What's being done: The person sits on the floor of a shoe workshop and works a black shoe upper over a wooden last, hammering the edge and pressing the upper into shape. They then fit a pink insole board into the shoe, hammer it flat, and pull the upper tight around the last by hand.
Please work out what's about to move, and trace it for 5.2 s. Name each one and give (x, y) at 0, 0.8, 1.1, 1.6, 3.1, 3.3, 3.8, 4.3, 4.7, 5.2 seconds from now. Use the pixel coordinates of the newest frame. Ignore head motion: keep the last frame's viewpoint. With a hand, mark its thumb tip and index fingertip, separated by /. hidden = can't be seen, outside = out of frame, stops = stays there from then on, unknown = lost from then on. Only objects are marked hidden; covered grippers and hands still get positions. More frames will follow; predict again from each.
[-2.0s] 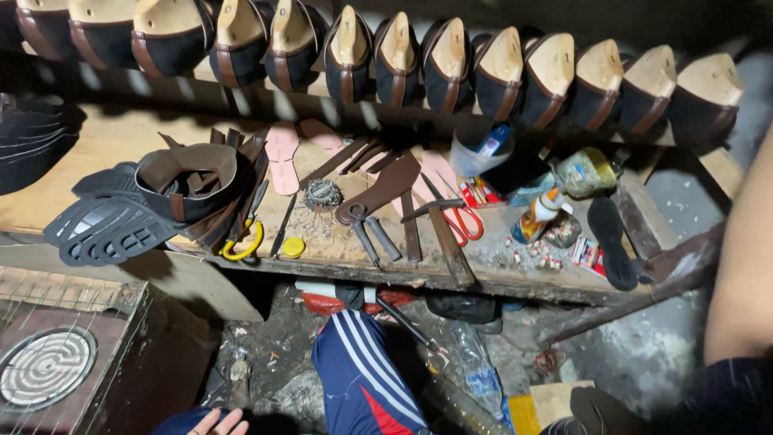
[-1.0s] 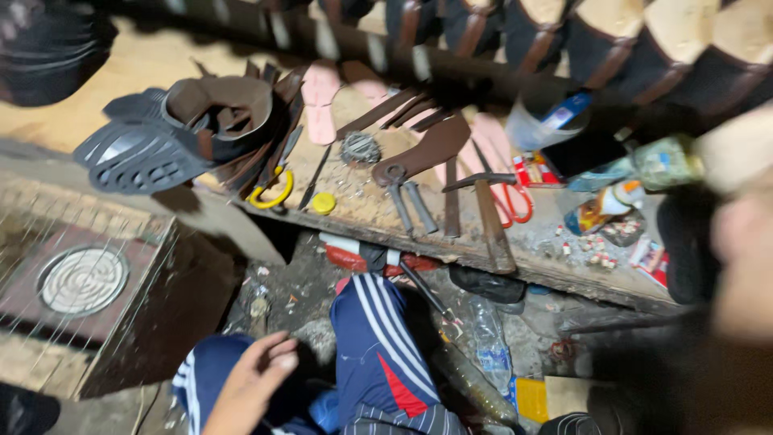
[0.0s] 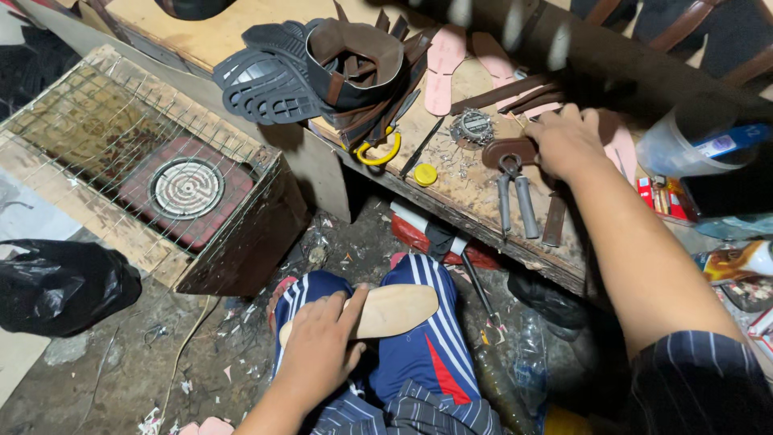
wooden shoe last: (368, 313) (360, 303) (351, 312) (347, 318) (343, 308) (359, 320) (355, 311) (362, 313) (369, 319) (371, 322)
pink insole board with brown back: (531, 147) (377, 298) (354, 306) (347, 310) (340, 327) (357, 305) (353, 300) (356, 299) (367, 304) (373, 306)
grey-handled pincers: (516, 196) (516, 196) (516, 196) (516, 196) (516, 196) (516, 196) (516, 196) (516, 196) (516, 196) (553, 196)
left hand: (360, 349)/(361, 284) (332, 332)/(321, 288) (329, 341)/(320, 290) (327, 347)/(315, 294) (280, 354)/(282, 322) (308, 324)/(304, 303) (328, 324)/(321, 286) (333, 337)/(323, 291) (331, 346)/(322, 303) (327, 349)/(318, 305)
right hand: (542, 151)/(523, 135) (376, 319)/(354, 287) (360, 329)/(336, 298) (357, 334)/(333, 305) (433, 321)/(435, 311) (438, 295)/(440, 282) (358, 319)/(347, 282) (362, 325)/(350, 287) (452, 227)/(462, 211) (576, 194)/(584, 183)

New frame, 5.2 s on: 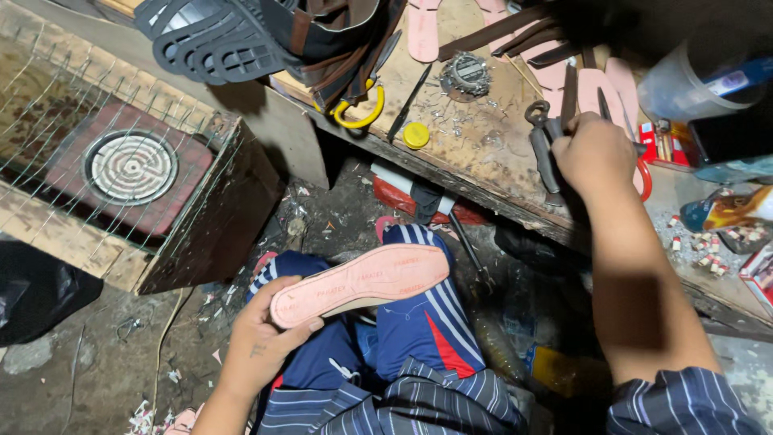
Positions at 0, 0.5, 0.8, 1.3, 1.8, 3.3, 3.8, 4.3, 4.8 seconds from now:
grey-handled pincers: (546, 143) (541, 147) (537, 149) (529, 156) stops
right hand: (566, 138)/(574, 125) (499, 117)/(502, 109) (495, 118)/(500, 113) (524, 116)/(527, 117) (528, 109)/(533, 108) (347, 283)/(340, 277) (515, 122)/(512, 118) (513, 98)/(523, 98) (560, 72)/(566, 68)

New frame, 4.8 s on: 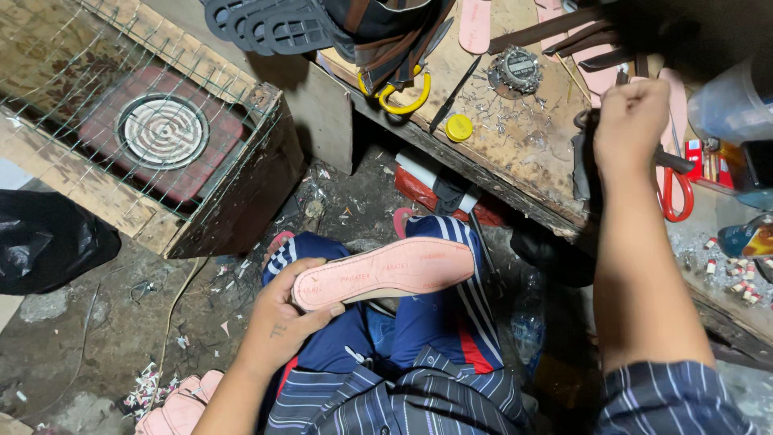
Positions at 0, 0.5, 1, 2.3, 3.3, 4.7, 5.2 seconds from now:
wooden shoe last: (380, 284) (371, 276) (383, 272) (384, 274) (387, 268) (380, 267) (378, 269)
pink insole board with brown back: (384, 271) (389, 264) (396, 263) (397, 264) (396, 259) (385, 256) (380, 255)
wooden-handled hammer: (670, 164) (670, 164) (670, 164) (670, 164) (670, 164) (340, 294) (358, 309)
left hand: (337, 313)/(325, 266) (343, 304)/(335, 255) (343, 297)/(337, 253) (345, 298)/(335, 255) (337, 299)/(331, 251) (333, 290)/(327, 248) (332, 290)/(326, 246)
right hand: (612, 79)/(620, 75) (371, 267)/(362, 259) (327, 282)/(328, 274) (307, 289)/(315, 283) (330, 284)/(327, 253) (391, 308)/(378, 303) (397, 314)/(388, 294)

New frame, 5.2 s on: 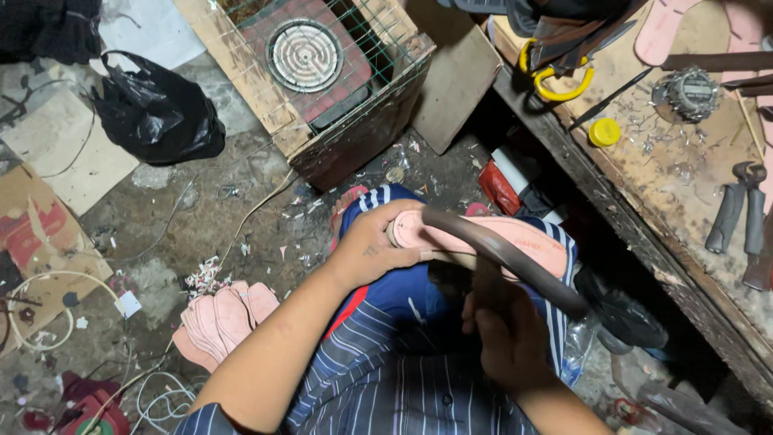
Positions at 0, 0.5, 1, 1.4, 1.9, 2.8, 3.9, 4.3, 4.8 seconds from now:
wooden shoe last: (471, 253) (475, 255) (470, 258) (486, 254) (518, 240) (441, 266) (452, 311) (449, 240) (442, 247)
pink insole board with brown back: (478, 240) (482, 247) (478, 239) (490, 237) (484, 172) (424, 173) (482, 251) (455, 228) (448, 239)
wooden-handled hammer: (490, 275) (454, 258) (542, 267) outside outside stops
left hand: (421, 256)/(428, 214) (420, 255)/(426, 214) (426, 256)/(424, 213) (463, 273)/(475, 208) (527, 272)/(539, 244) (450, 243)/(480, 171) (462, 307)/(519, 244) (481, 275)/(490, 207) (491, 292)/(506, 257)
right hand: (479, 301)/(474, 279) (463, 298)/(458, 290) (528, 295)/(523, 285) (745, 306)/outside (490, 347)/(518, 283) (451, 377)/(475, 294) (511, 286)/(505, 256) (533, 284)/(533, 252) (518, 292)/(519, 268)

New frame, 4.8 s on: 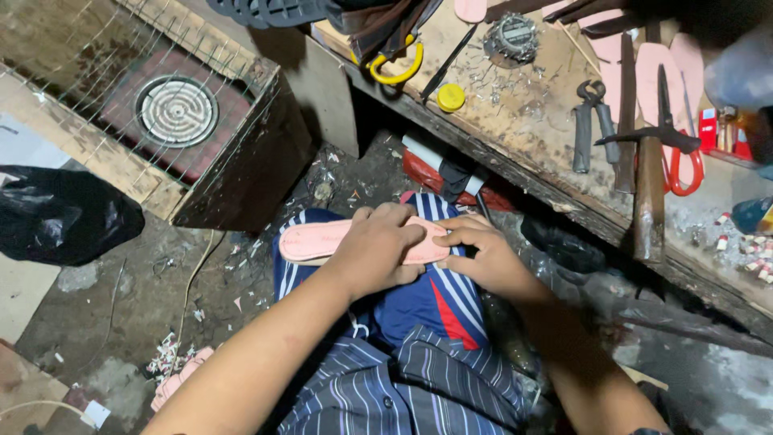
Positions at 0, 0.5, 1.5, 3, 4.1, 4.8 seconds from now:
wooden-handled hammer: (650, 181) (650, 181) (650, 181) (650, 181) (593, 219) (485, 263)
left hand: (416, 276)/(419, 238) (421, 279)/(424, 241) (424, 278)/(422, 237) (423, 255)/(422, 235) stops
right hand: (448, 264)/(441, 242) (503, 153)/(504, 139) (507, 108)/(513, 105) (439, 246)/(439, 238) (586, 261)/(593, 235) (495, 310)/(499, 267)

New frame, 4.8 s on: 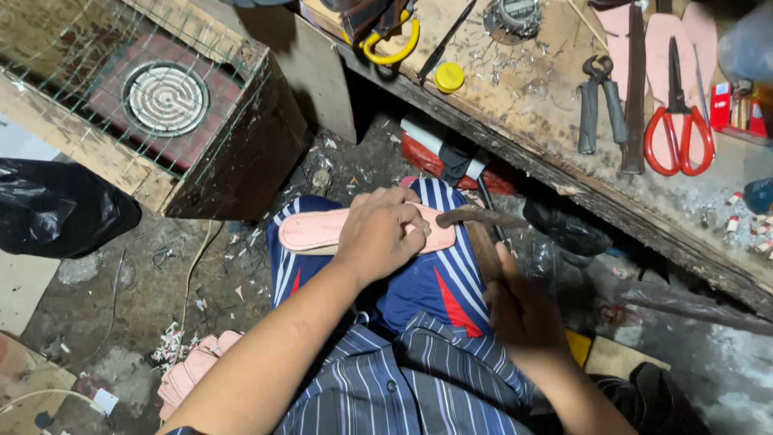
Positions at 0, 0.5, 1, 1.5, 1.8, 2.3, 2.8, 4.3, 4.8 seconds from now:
wooden shoe last: (365, 238) (364, 239) (364, 241) (365, 238) (366, 232) (357, 239) (363, 270) (83, 63) (83, 63)
pink insole board with brown back: (367, 230) (366, 229) (367, 232) (367, 229) (369, 222) (363, 156) (381, 197) hidden hidden
wooden-handled hammer: (483, 245) (482, 249) (491, 261) (478, 249) (605, 189) (655, 173) stops
left hand: (422, 237)/(415, 231) (425, 264)/(417, 226) (427, 260)/(416, 213) (427, 257)/(415, 208) (421, 259)/(413, 211) (370, 219)/(373, 192) (371, 291)/(366, 240) (260, 37)/outside outside
right hand: (494, 292)/(497, 249) (489, 295)/(497, 252) (487, 298)/(497, 253) (483, 291)/(498, 248) (587, 245)/(625, 209) (588, 205)/(614, 181) (400, 232)/(396, 205) (443, 210)/(441, 202) (447, 211)/(446, 203)

